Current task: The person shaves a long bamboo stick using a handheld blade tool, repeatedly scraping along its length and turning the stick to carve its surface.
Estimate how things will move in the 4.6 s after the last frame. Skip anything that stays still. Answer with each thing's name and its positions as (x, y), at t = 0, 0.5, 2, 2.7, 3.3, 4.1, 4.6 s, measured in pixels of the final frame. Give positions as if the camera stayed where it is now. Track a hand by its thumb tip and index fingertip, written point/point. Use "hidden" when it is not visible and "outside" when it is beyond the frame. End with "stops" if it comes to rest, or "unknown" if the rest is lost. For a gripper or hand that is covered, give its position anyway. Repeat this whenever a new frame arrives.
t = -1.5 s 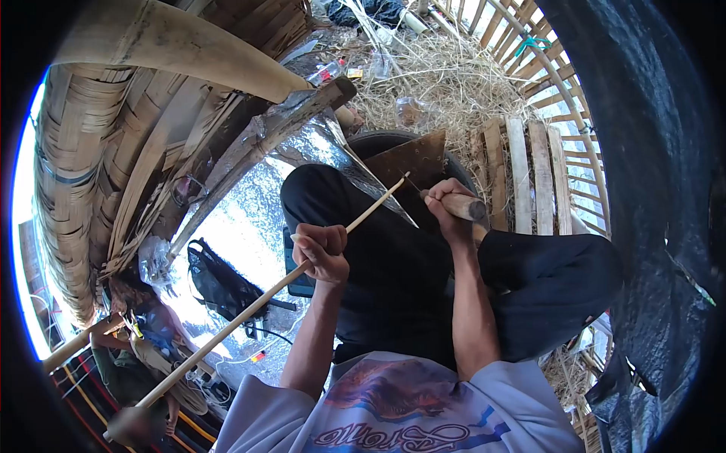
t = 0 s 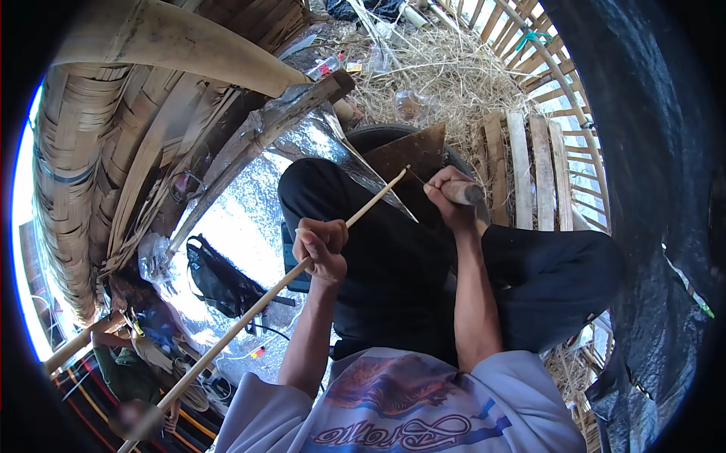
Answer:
long thin bamboo stick: (301, 267) (305, 267) (353, 293) (381, 307) (392, 306) stops
left hand: (300, 240)/(325, 242) (308, 238)/(333, 241) (389, 258)/(385, 256) (411, 274)/(416, 276) (423, 270)/(426, 270) (420, 270)/(421, 268) (417, 284)/(421, 272)

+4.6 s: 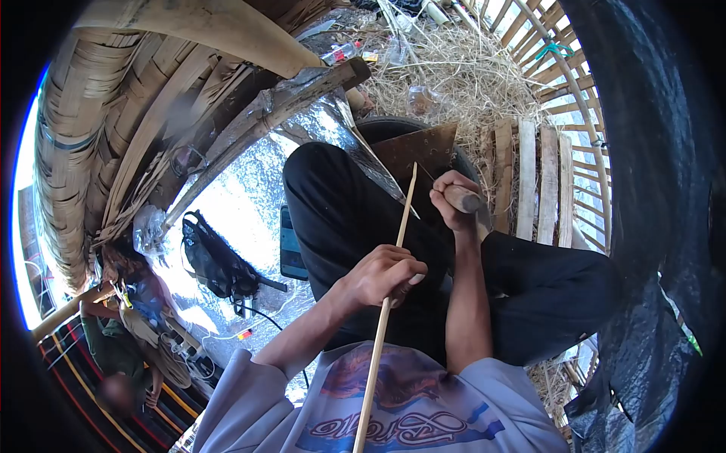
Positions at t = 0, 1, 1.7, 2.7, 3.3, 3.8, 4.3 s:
long thin bamboo stick: (387, 304) (317, 269) (318, 274) (322, 271) (319, 241) (333, 260) (329, 259)
wooden-handled carving knife: (454, 195) (467, 199) (436, 212) (447, 193) (469, 191) (462, 193) (463, 188)
left hand: (415, 284)/(421, 272) (323, 232)/(340, 233) (326, 236)/(341, 236) (331, 233)/(346, 229) (348, 214)/(352, 185) (376, 243)/(378, 231) (376, 237)/(377, 229)
right hand: (436, 190)/(443, 191) (449, 190)/(457, 194) (421, 205)/(428, 207) (428, 186)/(435, 189) (449, 176)/(456, 186) (439, 184)/(446, 190) (442, 182)/(448, 188)

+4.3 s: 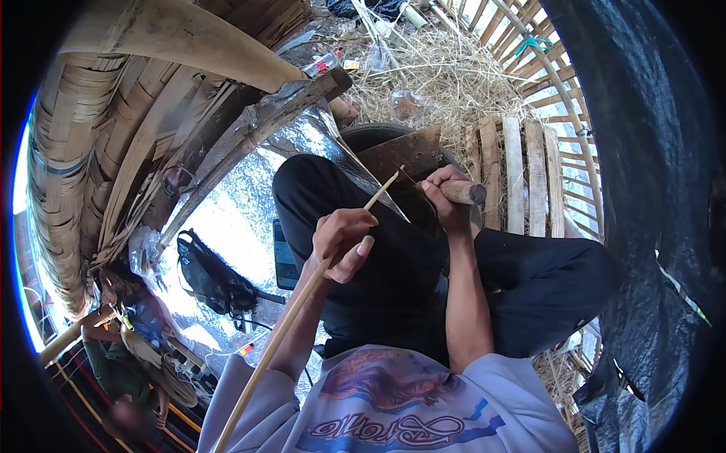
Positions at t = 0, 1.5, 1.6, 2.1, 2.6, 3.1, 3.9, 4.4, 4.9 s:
long thin bamboo stick: (322, 268) (189, 227) (176, 255) (176, 296) (388, 248) (629, 267) (632, 187) (533, 240) (463, 396)
wooden-handled carving knife: (449, 189) (506, 201) (512, 216) (533, 269) (630, 310) (685, 307) (644, 297) (617, 290) (613, 296)
left hand: (366, 243)/(367, 236) (167, 203)/(197, 157) (123, 250)/(144, 184) (107, 288)/(121, 254) (398, 194)/(410, 225) (620, 265)/(643, 227) unknown
right hand: (428, 185)/(434, 190) (491, 186)/(497, 189) (495, 212)/(500, 207) (519, 252)/(524, 249) (613, 303)/(624, 282) (679, 303)/(700, 301) (677, 277)/(676, 271) (646, 261)/(647, 257) (648, 270)/(644, 265)

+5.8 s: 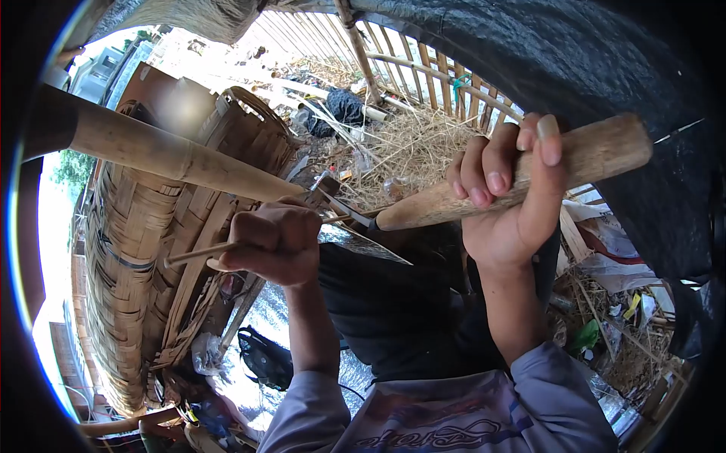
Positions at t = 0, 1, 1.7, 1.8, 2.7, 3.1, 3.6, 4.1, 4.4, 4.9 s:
long thin bamboo stick: (278, 234) (294, 227) (288, 224) (293, 226) (305, 248) (319, 298) (335, 293) (318, 301) (333, 290) (348, 323)
wooden-handled carving knife: (488, 187) (510, 227) (473, 213) (443, 193) (432, 197) (455, 196) (439, 218) (450, 206) (471, 275) (497, 308)
left hand: (207, 263)/(262, 241) (224, 259)/(277, 241) (216, 249)/(268, 236) (223, 247)/(275, 236) (213, 295)/(264, 273) (252, 343)/(288, 343) (297, 345)/(326, 344) (280, 349)/(309, 342) (307, 357)/(332, 340) (295, 376)/(331, 366)
right hand: (549, 134)/(524, 139) (578, 222)/(583, 214) (455, 189)/(475, 198) (419, 172)/(434, 172) (413, 197)/(419, 199) (442, 185)/(448, 187) (425, 209)/(436, 211) (431, 195)/(440, 203) (546, 266)/(536, 264) (586, 316)/(568, 305)

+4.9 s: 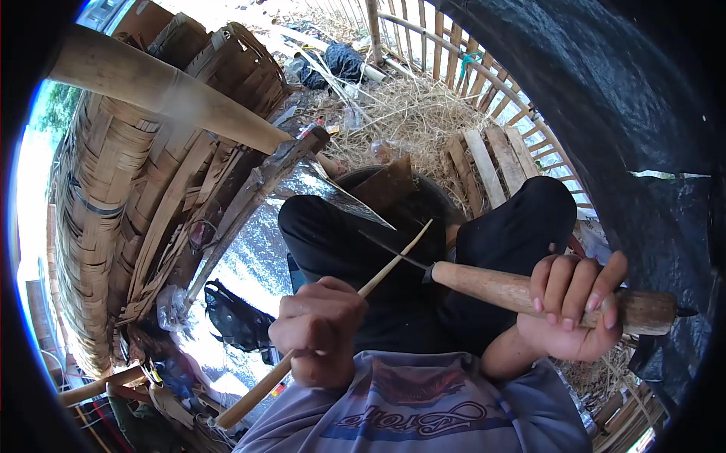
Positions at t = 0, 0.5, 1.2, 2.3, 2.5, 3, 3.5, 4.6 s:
long thin bamboo stick: (357, 297) (378, 284) (379, 288) (371, 276) stops
wooden-handled carving knife: (528, 293) (534, 271) (515, 281) (487, 294) (472, 263) (480, 288) (470, 268) (467, 275)
left hand: (293, 366)/(327, 346) (354, 317)/(359, 309) (373, 346)/(366, 331) (354, 313)/(355, 318) (352, 307)/(351, 315) (343, 309)/(346, 315) (351, 308)/(350, 315) (344, 306)/(346, 312)
right hand: (618, 314)/(597, 301) (587, 265)/(577, 264) (552, 277)/(546, 276) (548, 310)/(541, 302) (483, 256)/(485, 262) (501, 309)/(509, 298) (474, 267)/(478, 268) (458, 273)/(469, 273)

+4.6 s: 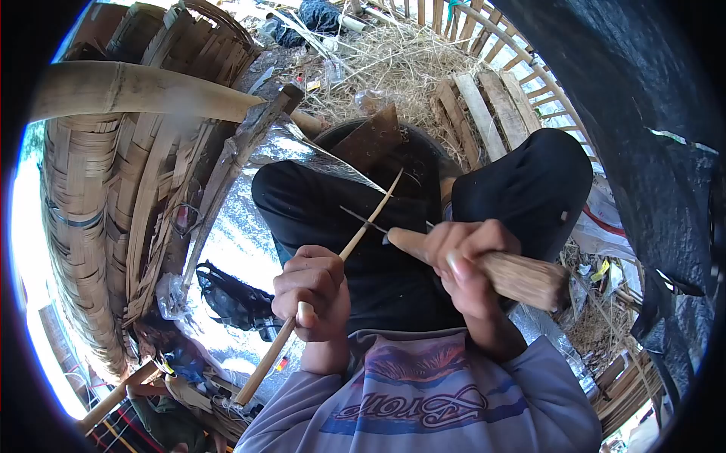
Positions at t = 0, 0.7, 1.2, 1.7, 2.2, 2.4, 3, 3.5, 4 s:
long thin bamboo stick: (336, 266) (338, 265) (333, 264) (325, 266) (366, 183) (472, 138) (630, 189) (629, 204) (586, 179)
wooden-handled carving knife: (459, 259) (433, 224) (439, 225) (415, 186) (395, 203) (481, 162) (614, 222) (615, 232) (575, 212)
left hand: (301, 311)/(314, 308) (305, 298)/(315, 307) (298, 301)/(312, 307) (292, 302)/(310, 292) (400, 224)/(409, 165) (370, 272)/(357, 226) (395, 324)/(404, 298) (411, 321)/(416, 295) (398, 324)/(406, 303)
right hand: (447, 258)/(462, 255) (413, 215)/(428, 220) (425, 216)/(439, 222) (395, 181)/(408, 188) (370, 215)/(374, 202) (440, 168)/(444, 157) (626, 180)/(636, 186) (628, 195)/(638, 200) (587, 175)/(599, 177)

